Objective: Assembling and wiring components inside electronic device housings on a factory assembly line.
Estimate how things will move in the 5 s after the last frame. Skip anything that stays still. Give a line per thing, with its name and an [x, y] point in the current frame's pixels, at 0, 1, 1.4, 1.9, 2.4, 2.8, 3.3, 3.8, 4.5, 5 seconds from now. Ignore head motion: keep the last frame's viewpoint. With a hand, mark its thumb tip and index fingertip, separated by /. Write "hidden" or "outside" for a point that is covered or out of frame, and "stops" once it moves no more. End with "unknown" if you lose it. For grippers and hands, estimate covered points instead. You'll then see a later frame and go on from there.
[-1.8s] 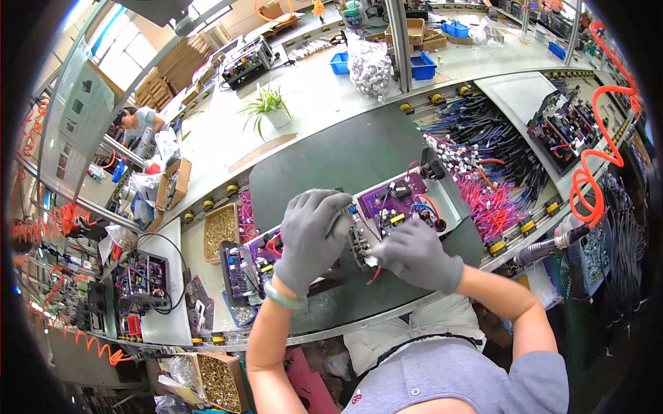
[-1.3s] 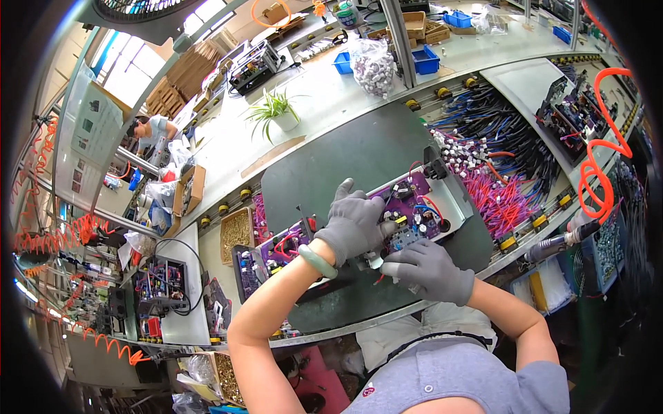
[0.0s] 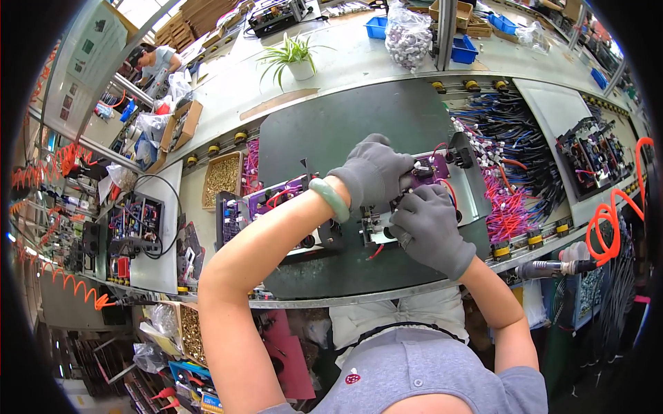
short wire harness with white connectors: [404, 190] [396, 186] [377, 165] [368, 165] [381, 173] [372, 169] [362, 181] [379, 178] [391, 194] [375, 183]
left hand: [407, 179]/[397, 174] [404, 171]/[389, 169] [357, 158]/[352, 141] [354, 164]/[355, 148] [371, 170]/[368, 171] [354, 186]/[341, 179] [354, 186]/[344, 191] [357, 188]/[350, 177] [381, 197]/[367, 172] [368, 204]/[352, 206]
right hand: [398, 227]/[400, 224] [391, 219]/[399, 212] [366, 188]/[387, 182] [378, 179]/[379, 176] [385, 184]/[388, 177] [391, 186]/[389, 182] [373, 196]/[377, 190] [386, 189]/[390, 183] [395, 188]/[393, 188] [380, 186]/[378, 189]

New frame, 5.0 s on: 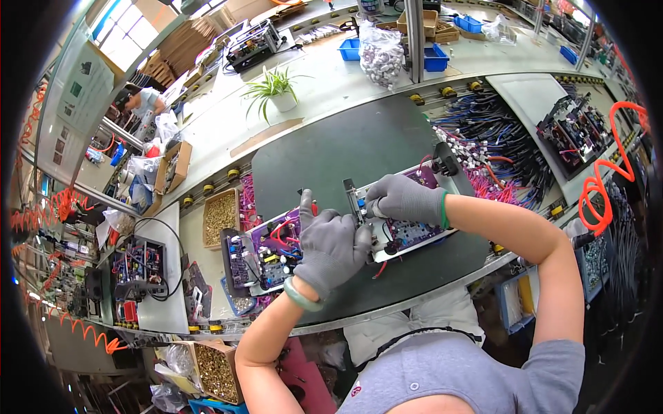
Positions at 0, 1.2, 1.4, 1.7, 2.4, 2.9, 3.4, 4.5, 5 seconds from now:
short wire harness with white connectors: hidden hidden hidden hidden [473, 125] [457, 166] [418, 174] [408, 189] [399, 185]
left hand: [365, 228]/[350, 232] [239, 296]/[238, 289] [262, 291]/[258, 281] [293, 248]/[293, 240] [207, 250]/[209, 236] [456, 164]/[461, 147] [413, 177]/[417, 164] [388, 210]/[384, 208] [385, 190]/[378, 192]
right hand: [373, 209]/[372, 212] [471, 140]/[464, 129] [472, 147]/[460, 134] [487, 148]/[484, 146] [482, 129]/[479, 126] [449, 192]/[435, 194] [421, 176]/[421, 184] [426, 194]/[426, 186] [425, 193]/[426, 188]

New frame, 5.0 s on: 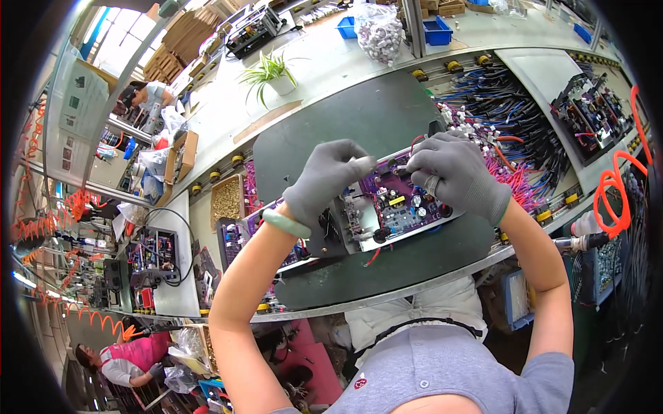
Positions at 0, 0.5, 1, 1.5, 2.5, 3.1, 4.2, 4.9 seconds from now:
short wire harness with white connectors: [390, 166] [352, 176] [359, 181] [362, 185] hidden hidden hidden hidden
pink and purple wire lead: hidden hidden hidden hidden hidden [528, 185] [421, 155] [419, 159]
left hand: [374, 171]/[369, 174] [353, 176]/[345, 175] [357, 199]/[321, 168] [360, 201]/[330, 182] [345, 190]/[335, 166] [347, 177]/[341, 154] [409, 167]/[401, 161] [412, 173]/[406, 169]
right hand: [418, 175]/[419, 169] [357, 184]/[356, 177] [369, 178]/[370, 178] [372, 182]/[373, 178] [452, 237]/[448, 233] [537, 183]/[535, 184] [431, 174]/[425, 170] [434, 176]/[431, 170]

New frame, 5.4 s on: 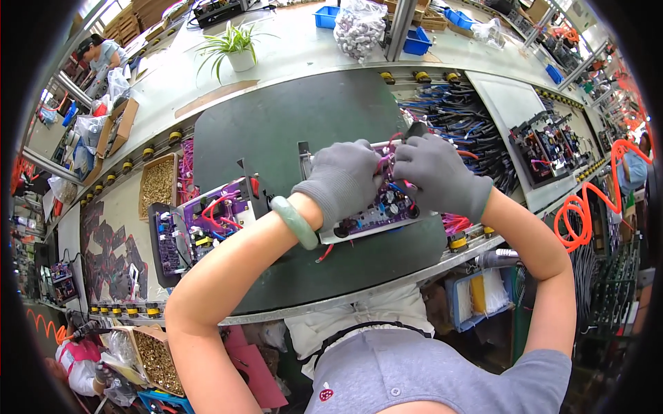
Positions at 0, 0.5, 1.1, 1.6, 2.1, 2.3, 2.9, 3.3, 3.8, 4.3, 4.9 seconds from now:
pink and purple wire lead: [387, 161] [383, 152] [395, 152] [401, 170] [405, 147] [401, 138] [412, 144] [397, 144] [394, 151] [399, 151] [400, 135]
left hand: [380, 181]/[364, 175] [384, 171]/[371, 166] [382, 172]/[375, 168] [376, 182]/[378, 169] [417, 162]/[414, 154] [413, 151]/[406, 146] [400, 156]/[394, 153] [394, 158]/[386, 149] [388, 159]/[378, 160] [394, 155]/[386, 155] [351, 213]/[348, 160]
right hand: [407, 184]/[403, 177] [402, 180]/[400, 175] [400, 167]/[407, 165] [397, 169]/[406, 167] [426, 148]/[427, 141] [422, 151]/[424, 145] [424, 148]/[419, 132] [415, 151]/[416, 138] [413, 156]/[415, 133] [413, 159]/[415, 135] [415, 231]/[411, 224]

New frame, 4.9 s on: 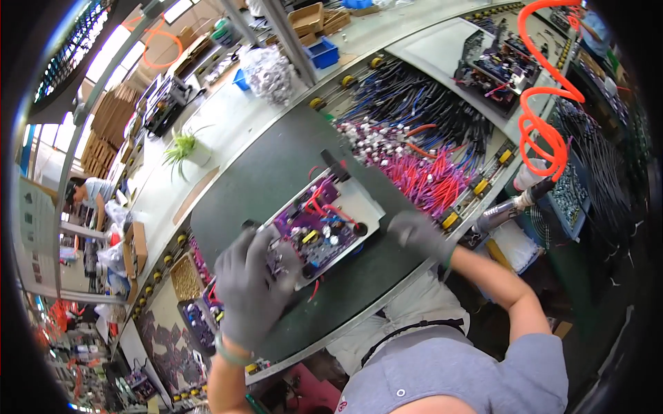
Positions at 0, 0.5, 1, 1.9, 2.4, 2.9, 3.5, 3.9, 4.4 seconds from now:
black power cable: hidden hidden [474, 130] [444, 82] [251, 262] [267, 295] [281, 286] [291, 281] [282, 280]
left hand: [292, 267]/[263, 233] [272, 279]/[250, 245] [203, 338]/[192, 333] [257, 329]/[248, 324] [267, 338]/[258, 332] [199, 355]/[185, 344] [266, 311]/[257, 299] [271, 316]/[266, 307] [247, 343]/[241, 334]
right hand: [388, 236]/[383, 231] [377, 212]/[371, 211] [465, 133]/[467, 133] [442, 91]/[439, 89] [263, 280]/[245, 266] [271, 303]/[241, 303] [279, 300]/[262, 294] [289, 299]/[278, 294] [324, 200]/[315, 188]

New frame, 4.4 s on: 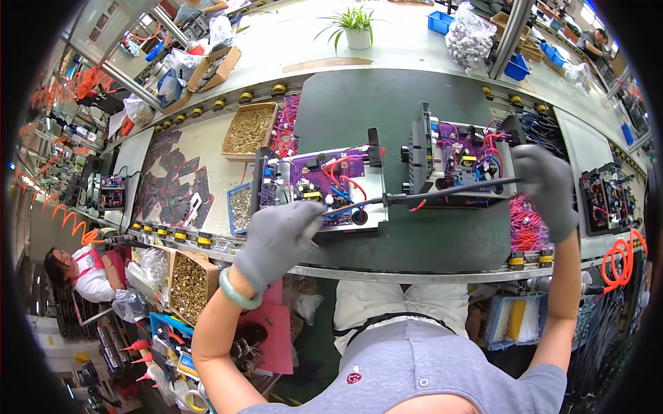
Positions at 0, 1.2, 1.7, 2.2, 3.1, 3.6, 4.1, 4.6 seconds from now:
black power cable: [435, 194] [434, 209] [399, 199] [397, 201] [385, 201] [385, 203] hidden hidden
left hand: [323, 220]/[325, 206] [385, 161]/[382, 156] [348, 173]/[343, 172] [358, 172]/[352, 171] [361, 175]/[351, 170] [352, 168]/[349, 163] [352, 171]/[350, 167] [343, 172]/[342, 168]
right hand: [513, 172]/[515, 158] [397, 153]/[388, 133] [371, 184]/[382, 130] [380, 190]/[386, 144] [382, 184]/[384, 147] [376, 173]/[377, 153] [373, 192]/[386, 151] [364, 183]/[378, 150]

